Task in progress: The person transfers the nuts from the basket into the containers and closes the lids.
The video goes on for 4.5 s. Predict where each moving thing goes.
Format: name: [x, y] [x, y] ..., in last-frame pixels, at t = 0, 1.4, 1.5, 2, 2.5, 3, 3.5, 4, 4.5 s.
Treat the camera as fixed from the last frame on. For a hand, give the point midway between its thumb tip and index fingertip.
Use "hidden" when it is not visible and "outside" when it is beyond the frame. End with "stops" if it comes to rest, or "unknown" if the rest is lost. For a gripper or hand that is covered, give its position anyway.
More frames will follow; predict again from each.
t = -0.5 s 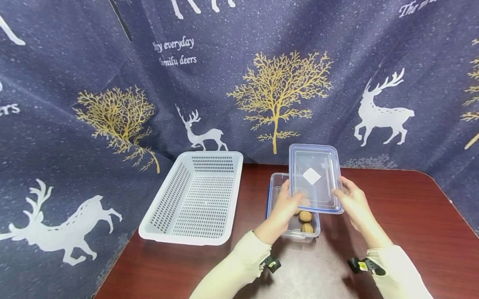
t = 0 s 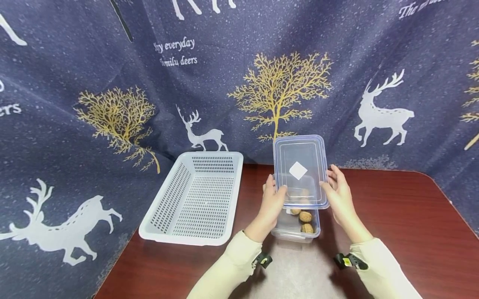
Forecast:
clear plastic lid with diamond label: [301, 171] [301, 175] [300, 178] [299, 184] [297, 191] [294, 198] [294, 200] [294, 203] hidden
left hand: [277, 180] [263, 167] [265, 168] [272, 177] [272, 182] [272, 189] [270, 193] [270, 195] unknown
right hand: [328, 174] [329, 169] [328, 171] [323, 172] [320, 181] [315, 189] [314, 191] [315, 194] unknown

